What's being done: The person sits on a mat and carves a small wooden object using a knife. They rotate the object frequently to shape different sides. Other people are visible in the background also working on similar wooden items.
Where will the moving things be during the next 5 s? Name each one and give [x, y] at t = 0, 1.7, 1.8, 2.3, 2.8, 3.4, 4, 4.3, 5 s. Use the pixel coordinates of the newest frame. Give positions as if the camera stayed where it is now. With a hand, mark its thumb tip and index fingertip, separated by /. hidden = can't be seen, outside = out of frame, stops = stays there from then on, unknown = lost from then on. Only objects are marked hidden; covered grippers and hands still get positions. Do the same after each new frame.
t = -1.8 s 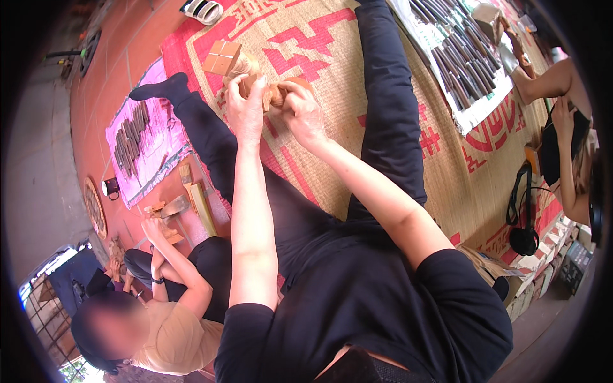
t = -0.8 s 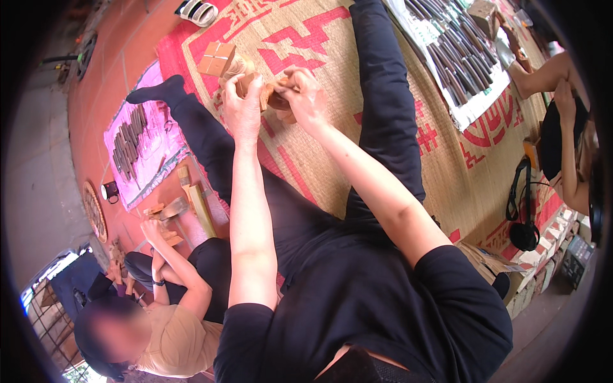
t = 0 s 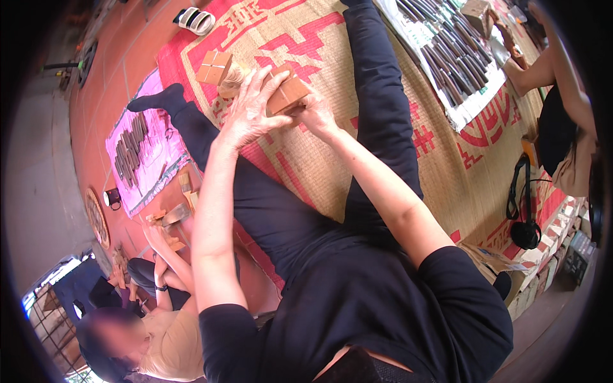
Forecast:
carved wooden piece with square block end and round base: [286, 97] [263, 123] [262, 122] [260, 124] [264, 120] [262, 117] [255, 113] stops
small dark piece of sandpaper: [295, 112] [269, 117] [276, 124] [264, 120] [270, 116] [267, 116] [260, 117] [263, 118] [255, 110]
left hand: [290, 115]/[284, 71] [270, 138]/[237, 105] [267, 141]/[232, 109] [266, 140]/[231, 110] [269, 138]/[233, 107] [268, 133]/[230, 105] [256, 123]/[219, 105] [244, 113]/[217, 103] [249, 112]/[218, 103]
right hand: [290, 113]/[284, 101] [269, 122]/[277, 119] [280, 121]/[290, 120] [263, 114]/[270, 111] [269, 116]/[280, 114] [266, 119]/[272, 114] [259, 120]/[265, 114] [262, 118]/[268, 115] [254, 108]/[260, 105]

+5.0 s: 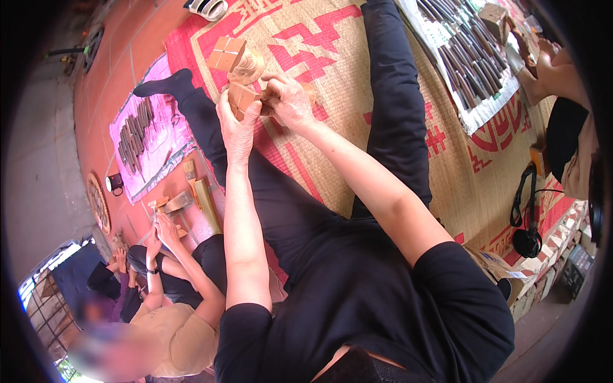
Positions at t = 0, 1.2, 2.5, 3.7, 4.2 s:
carved wooden piece with square block end and round base: [263, 101] [269, 105] [292, 138] [304, 137] [304, 138]
small dark piece of sandpaper: [265, 100] [286, 84] [293, 121] [313, 128] [316, 133]
left hand: [260, 102]/[228, 91] [265, 116]/[230, 95] [312, 163]/[277, 137] [313, 175]/[299, 151] [313, 177]/[299, 150]
right hand: [264, 97]/[271, 95] [280, 88]/[284, 86] [294, 118]/[302, 119] [314, 126]/[323, 124] [318, 135]/[326, 134]

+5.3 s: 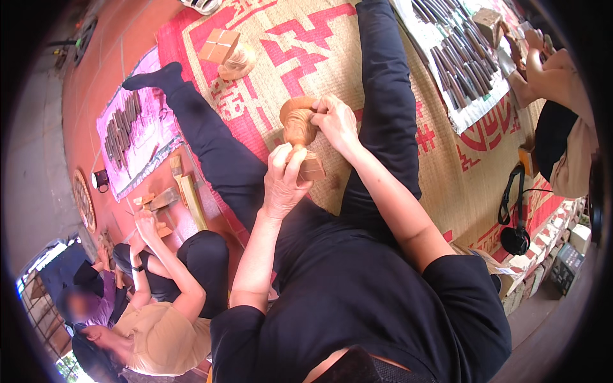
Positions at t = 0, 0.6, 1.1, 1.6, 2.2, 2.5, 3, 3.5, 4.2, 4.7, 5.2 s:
carved wooden piece with square block end and round base: [301, 133] [301, 133] [300, 134] [296, 131] [292, 144] [292, 140] [291, 125] [284, 130] [287, 126] stops
small dark piece of sandpaper: [313, 117] [314, 120] [312, 130] [317, 111] [320, 125] [322, 127] [323, 115] [278, 128] [298, 121] [316, 112] [312, 109]
left hand: [306, 175]/[302, 150] [305, 176]/[303, 151] [305, 179]/[304, 154] [290, 178]/[245, 158] [258, 171]/[266, 162] [269, 155]/[251, 146] [278, 144]/[251, 130] [275, 140]/[253, 127] [280, 138]/[256, 123] [272, 144]/[249, 127] [268, 137]/[250, 124]
right hand: [315, 118]/[322, 117] [315, 120]/[320, 118] [313, 126]/[320, 126] [314, 109]/[322, 112] [313, 123]/[323, 127] [317, 128]/[327, 132] [318, 114]/[327, 117] [275, 125]/[281, 118] [295, 122]/[308, 118] [311, 113]/[322, 110] [307, 109]/[320, 106]

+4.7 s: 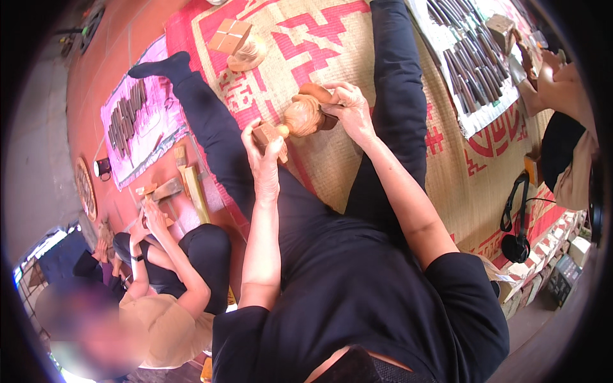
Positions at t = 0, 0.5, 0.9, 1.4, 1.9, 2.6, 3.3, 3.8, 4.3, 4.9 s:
carved wooden piece with square block end and round base: [298, 118] [296, 116] [295, 116] [291, 121] [297, 124] [302, 131] [321, 131] [315, 133] [308, 137] [314, 130]
small dark piece of sandpaper: [325, 108] [321, 104] [315, 101] [291, 116] [293, 111] [294, 115] [314, 108] [308, 109] [304, 122] [311, 104]
left hand: [280, 138]/[257, 120] [275, 131]/[257, 117] [271, 128]/[256, 118] [278, 129]/[259, 118] [293, 133]/[269, 116] [309, 144]/[279, 121] [324, 153]/[296, 123] [318, 155]/[289, 126] [312, 155]/[283, 129] [312, 154]/[283, 128]
right hand: [320, 108]/[331, 106] [316, 104]/[330, 102] [310, 100]/[321, 98] [287, 112]/[299, 109] [289, 109]/[301, 106] [294, 112]/[302, 107] [314, 105]/[322, 101] [309, 108]/[316, 106] [305, 115]/[310, 109] [314, 100]/[323, 99]

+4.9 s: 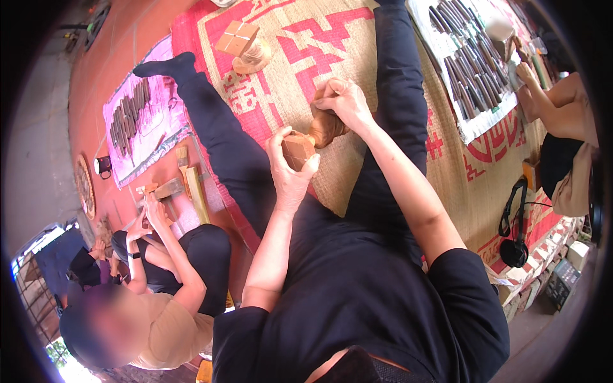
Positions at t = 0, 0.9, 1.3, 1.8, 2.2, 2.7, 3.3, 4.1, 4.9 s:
carved wooden piece with square block end and round base: [318, 133] [323, 128] [323, 124] [323, 132] [320, 127] [318, 130] [310, 130] stops
small dark piece of sandpaper: [315, 107] hidden hidden [320, 103] [320, 100] [316, 105] [308, 110] stops
left hand: [316, 156]/[288, 130] [331, 148]/[301, 121] [334, 143]/[304, 116] [322, 154]/[296, 127] [317, 149]/[292, 123] [318, 148]/[293, 124] [316, 145]/[289, 120] [311, 142]/[285, 119] [313, 140]/[288, 117]
right hand: [319, 104]/[327, 103] [328, 99]/[332, 96] [329, 98]/[335, 98] [323, 101]/[331, 100] [325, 98]/[330, 98] [314, 103]/[324, 100] [310, 107]/[318, 105] [306, 109]/[314, 108] [305, 108]/[314, 106]

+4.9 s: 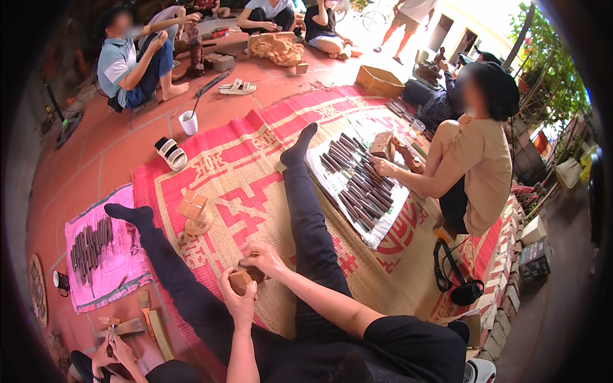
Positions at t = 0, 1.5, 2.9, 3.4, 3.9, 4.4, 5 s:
small dark piece of sandpaper: [243, 264] [248, 259] [245, 254] [246, 254] [246, 253] [247, 252] [244, 261]
left hand: [254, 284]/[233, 269] [250, 283]/[230, 270] [244, 275]/[226, 266] stops
right hand: [244, 262]/[250, 259] [248, 256]/[251, 251] [244, 251]/[249, 248] [247, 250]/[251, 246] [247, 249]/[250, 245] [246, 247]/[250, 243] [242, 258]/[247, 254]

